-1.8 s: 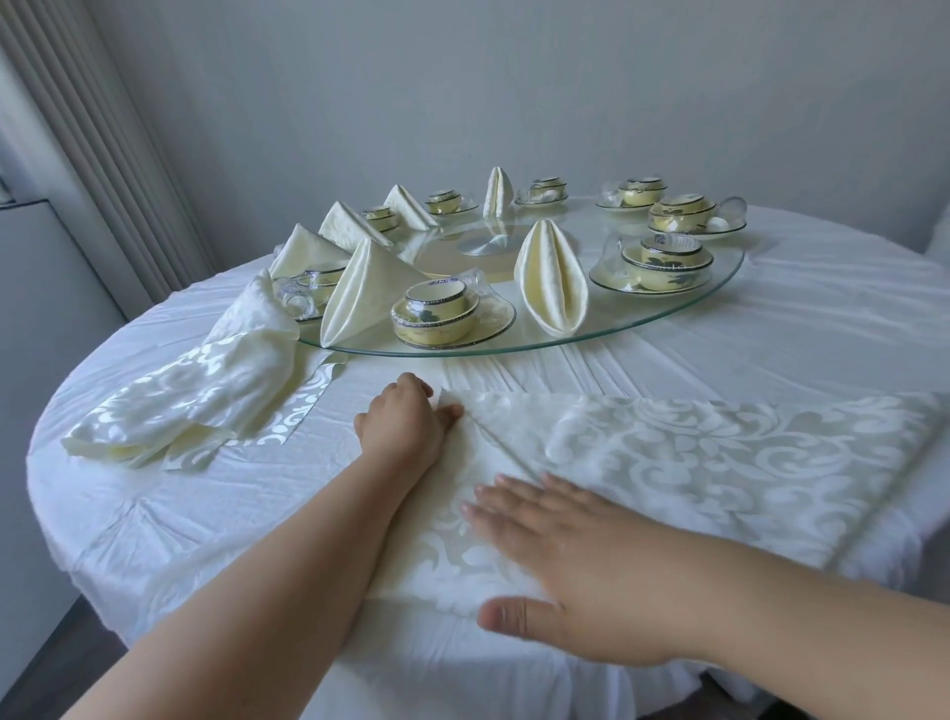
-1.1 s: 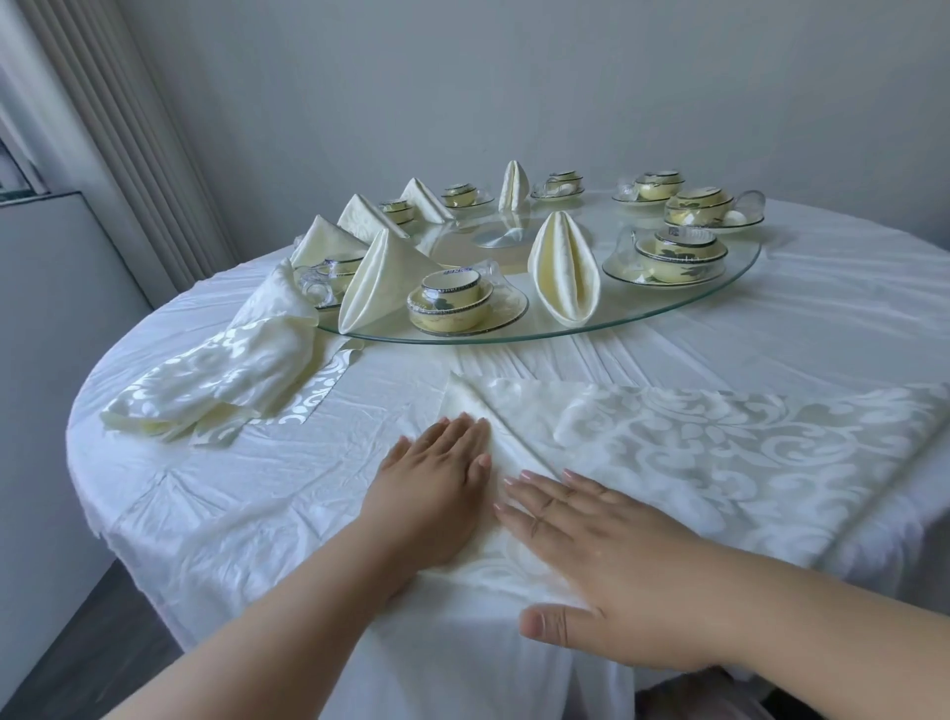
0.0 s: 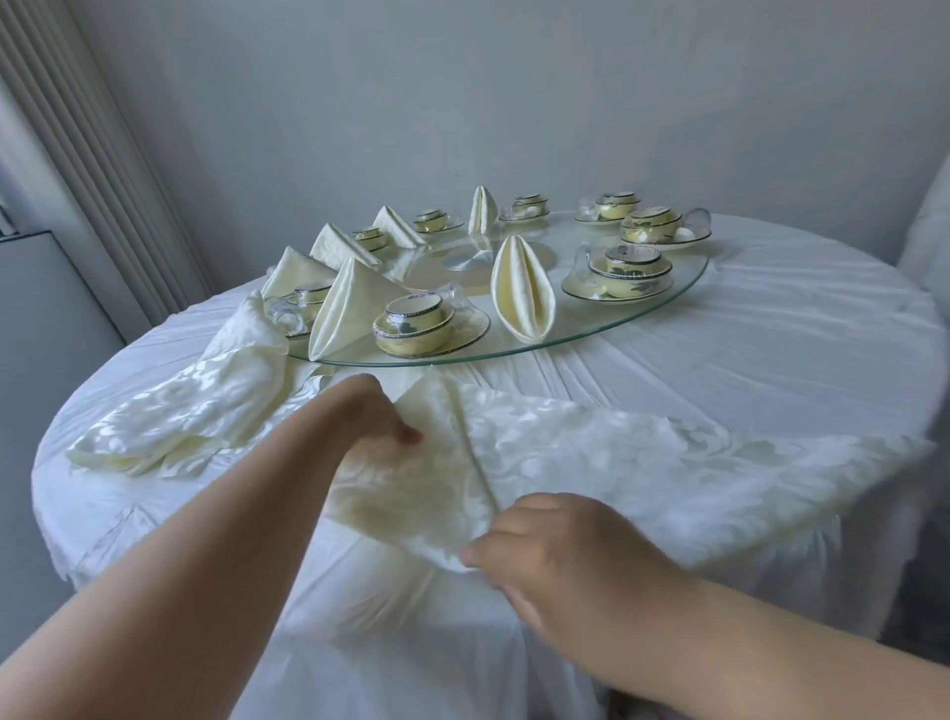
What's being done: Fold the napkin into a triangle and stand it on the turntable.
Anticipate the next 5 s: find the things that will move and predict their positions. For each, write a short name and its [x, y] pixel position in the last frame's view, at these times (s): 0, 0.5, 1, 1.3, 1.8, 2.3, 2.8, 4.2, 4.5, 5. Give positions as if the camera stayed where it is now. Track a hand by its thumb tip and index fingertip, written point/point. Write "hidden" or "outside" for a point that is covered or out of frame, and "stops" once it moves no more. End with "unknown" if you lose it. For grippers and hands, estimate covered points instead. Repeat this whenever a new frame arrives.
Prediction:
cream damask napkin: [579, 468] [592, 512] [582, 516] [583, 513] [506, 488] [468, 495] [469, 499] [466, 517] [473, 511] [473, 499]
left hand: [427, 444]/[378, 436] [536, 464]/[514, 411] [553, 533]/[520, 440] [556, 532]/[519, 439] [497, 452]/[508, 428] [433, 392]/[447, 416] [440, 388]/[439, 425] [432, 398]/[458, 405] [434, 406]/[443, 387] [436, 403]/[413, 409]
right hand: [517, 607]/[497, 592] [553, 545]/[520, 454] [678, 475]/[713, 452] [765, 510]/[762, 482] [575, 316]/[556, 362] [466, 397]/[492, 400] [463, 396]/[488, 394] [409, 518]/[423, 519] [449, 399]/[487, 386] [459, 393]/[494, 387]

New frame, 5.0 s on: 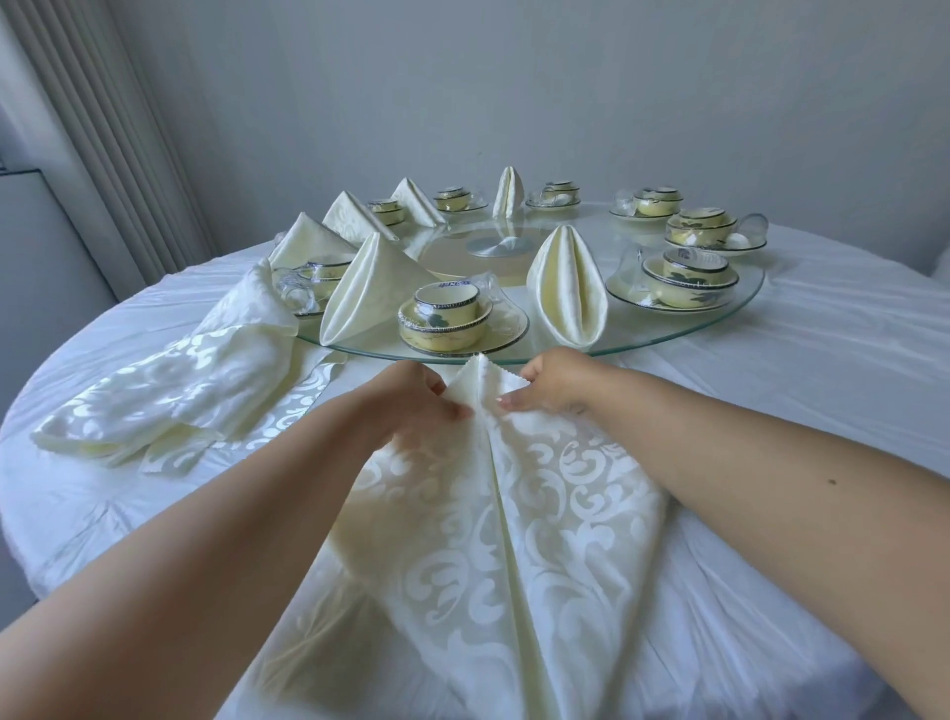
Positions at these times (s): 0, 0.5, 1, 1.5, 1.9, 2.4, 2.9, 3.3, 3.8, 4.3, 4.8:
cream damask napkin: [502, 527] [502, 512] [494, 182] [544, 590] [492, 533] [478, 528] [483, 525] [514, 505] [495, 517] [491, 511] [573, 515]
left hand: [465, 411]/[439, 416] [470, 380]/[460, 387] [459, 23]/[418, 60] [534, 607]/[454, 592] [464, 495]/[445, 493] [455, 476]/[429, 481] [463, 459]/[441, 446] [530, 524]/[532, 459] [550, 633]/[548, 496] [551, 640]/[551, 493] [546, 581]/[547, 497]
right hand: [493, 402]/[536, 400] [507, 363]/[543, 366] [542, 24]/[574, 68] [597, 580]/[665, 590] [514, 464]/[548, 466] [505, 457]/[527, 457] [501, 455]/[524, 458] [497, 452]/[520, 453] [427, 401]/[443, 392] [409, 433]/[458, 437] [511, 396]/[563, 409]

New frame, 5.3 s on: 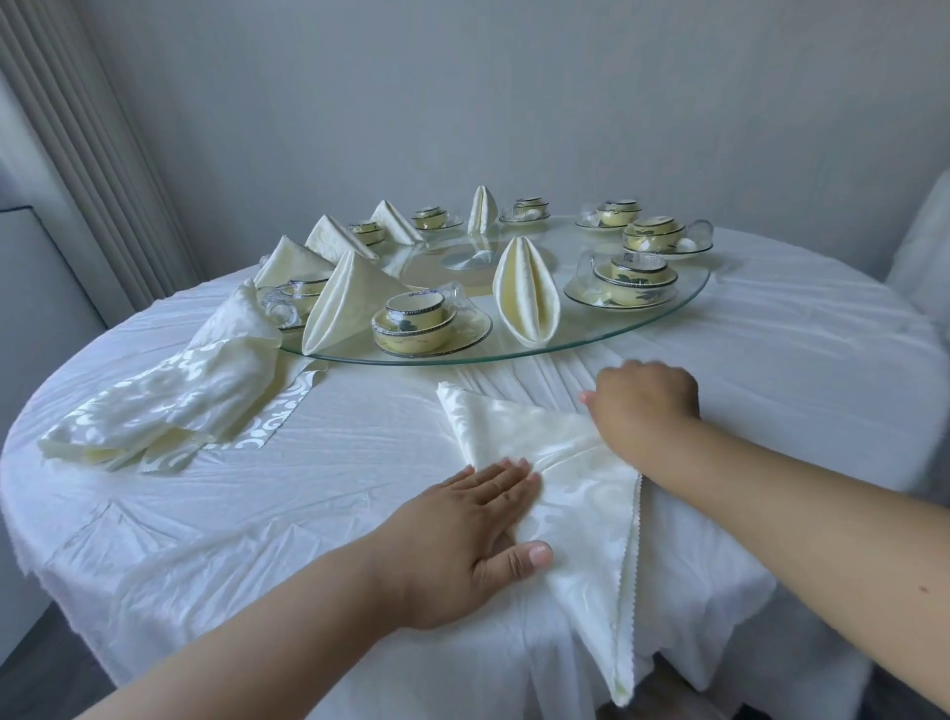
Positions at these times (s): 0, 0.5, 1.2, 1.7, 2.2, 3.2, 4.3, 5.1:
cream damask napkin: [567, 497] [569, 510] [569, 510] [561, 485] [531, 434] [524, 436] stops
left hand: [546, 551]/[542, 466] [545, 555]/[542, 465] [531, 500]/[553, 462] [551, 530]/[555, 521] [463, 415]/[481, 437] [450, 398]/[448, 408] [536, 449]/[487, 397] [540, 455]/[489, 397]
right hand: [582, 373]/[610, 379] [500, 422]/[469, 415] [551, 470]/[553, 462] [551, 470]/[553, 461] [558, 405]/[557, 409] [562, 400]/[578, 412] [561, 412]/[586, 416] [542, 409]/[516, 407]

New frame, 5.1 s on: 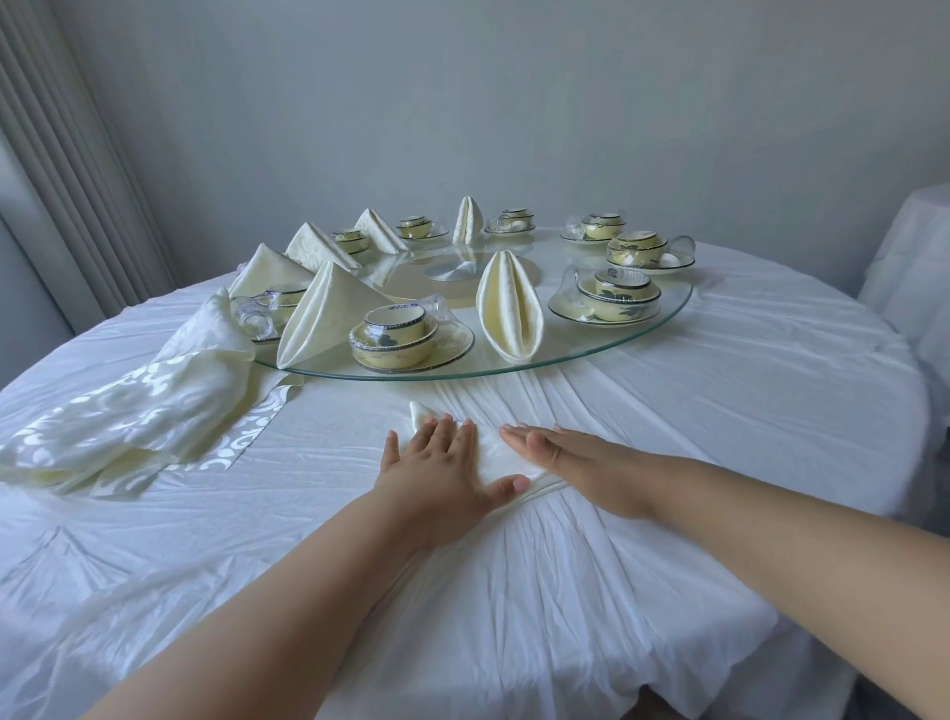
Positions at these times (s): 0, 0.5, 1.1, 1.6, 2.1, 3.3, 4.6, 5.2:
cream damask napkin: [497, 456] [493, 460] [470, 465] [472, 465] [470, 428] [605, 372] [623, 335] [592, 287]
left hand: [521, 477]/[468, 415] [508, 492]/[458, 413] [489, 506]/[437, 412] [439, 451]/[463, 447] [430, 466]/[453, 440] [454, 400]/[477, 353] [297, 386]/[311, 385] [525, 386]/[527, 361]
right hand: [521, 432]/[496, 426] [541, 475]/[514, 436] [481, 456]/[466, 422] [479, 492]/[465, 439] [465, 404]/[496, 425] [608, 334]/[645, 356] [638, 299]/[685, 327] [606, 263]/[628, 287]

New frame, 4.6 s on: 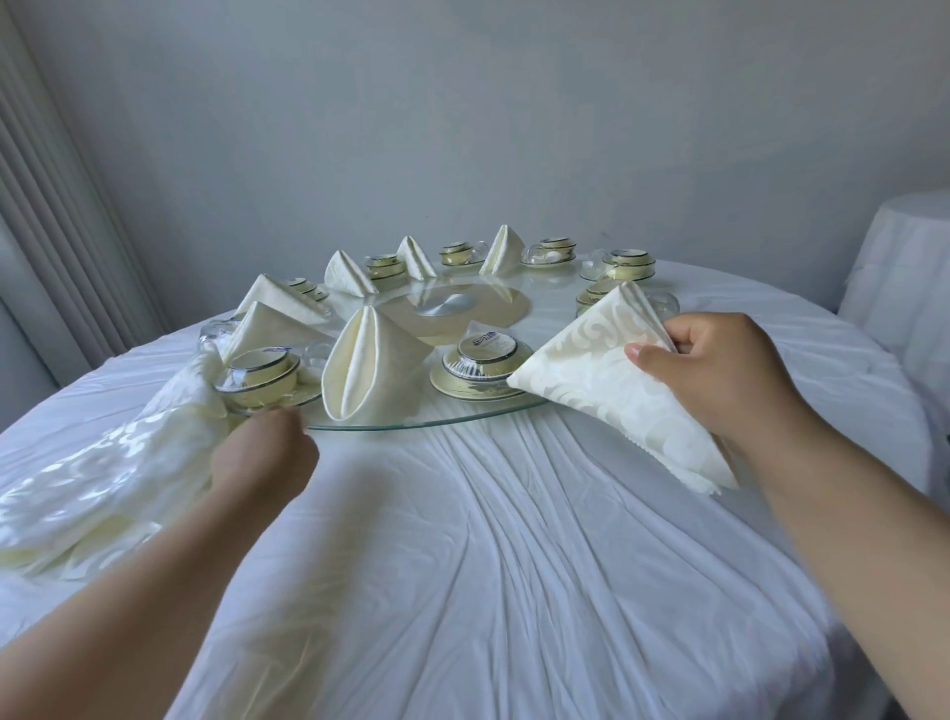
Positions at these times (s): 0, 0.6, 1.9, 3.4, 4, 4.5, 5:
cream damask napkin: [616, 379] [582, 328] [510, 342] stops
left hand: [282, 443]/[298, 440] [519, 432]/[520, 404] [495, 432]/[498, 420] [519, 351]/[515, 369] [518, 364]/[497, 328] [510, 361]/[485, 329] [494, 328]/[504, 388]
right hand: [629, 342]/[678, 369] [593, 302]/[617, 326] [500, 329]/[528, 323] [548, 333]/[530, 362] [540, 333]/[515, 348] [545, 336]/[523, 360] [548, 302]/[525, 331]

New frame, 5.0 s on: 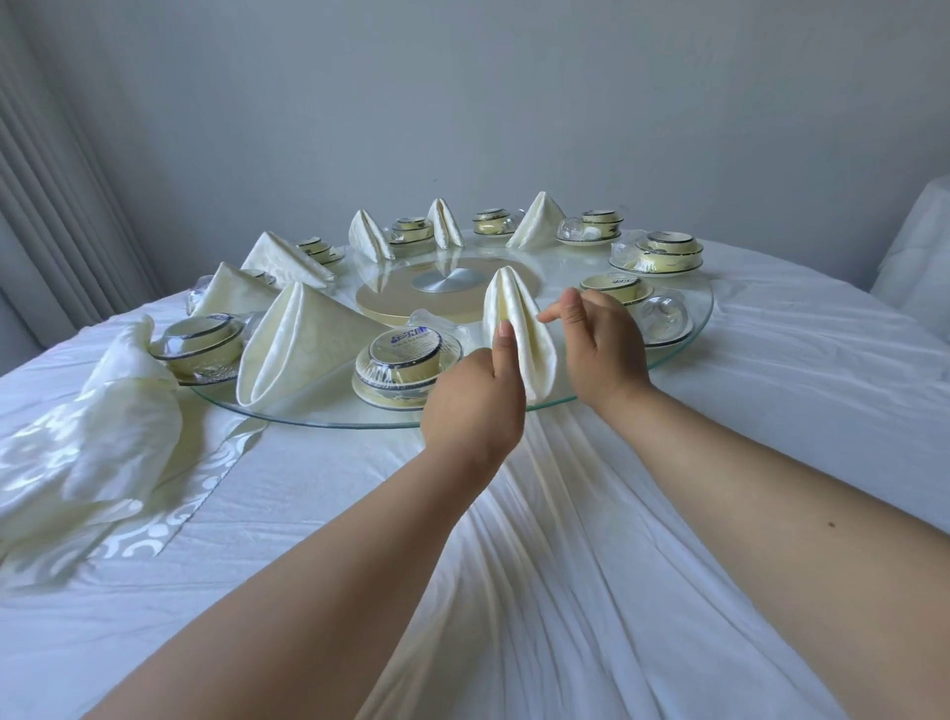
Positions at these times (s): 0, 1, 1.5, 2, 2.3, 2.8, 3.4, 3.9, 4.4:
cream damask napkin: [82, 460] [17, 482] outside [125, 700] [164, 707] outside outside outside outside
left hand: [503, 318]/[513, 389] [86, 481]/[80, 502] [172, 465]/[164, 513] [102, 511]/[151, 534] [105, 517]/[119, 492] [361, 548]/[374, 554] [301, 519]/[276, 580] [277, 456]/[285, 533] [257, 443]/[246, 501]
right hand: [571, 286]/[540, 319] [260, 480]/[254, 537] [271, 400]/[274, 439] [366, 431]/[424, 445] [388, 423]/[409, 428] [763, 363]/[801, 383] [584, 583]/[608, 573] [530, 486]/[560, 449] [561, 497]/[587, 505]

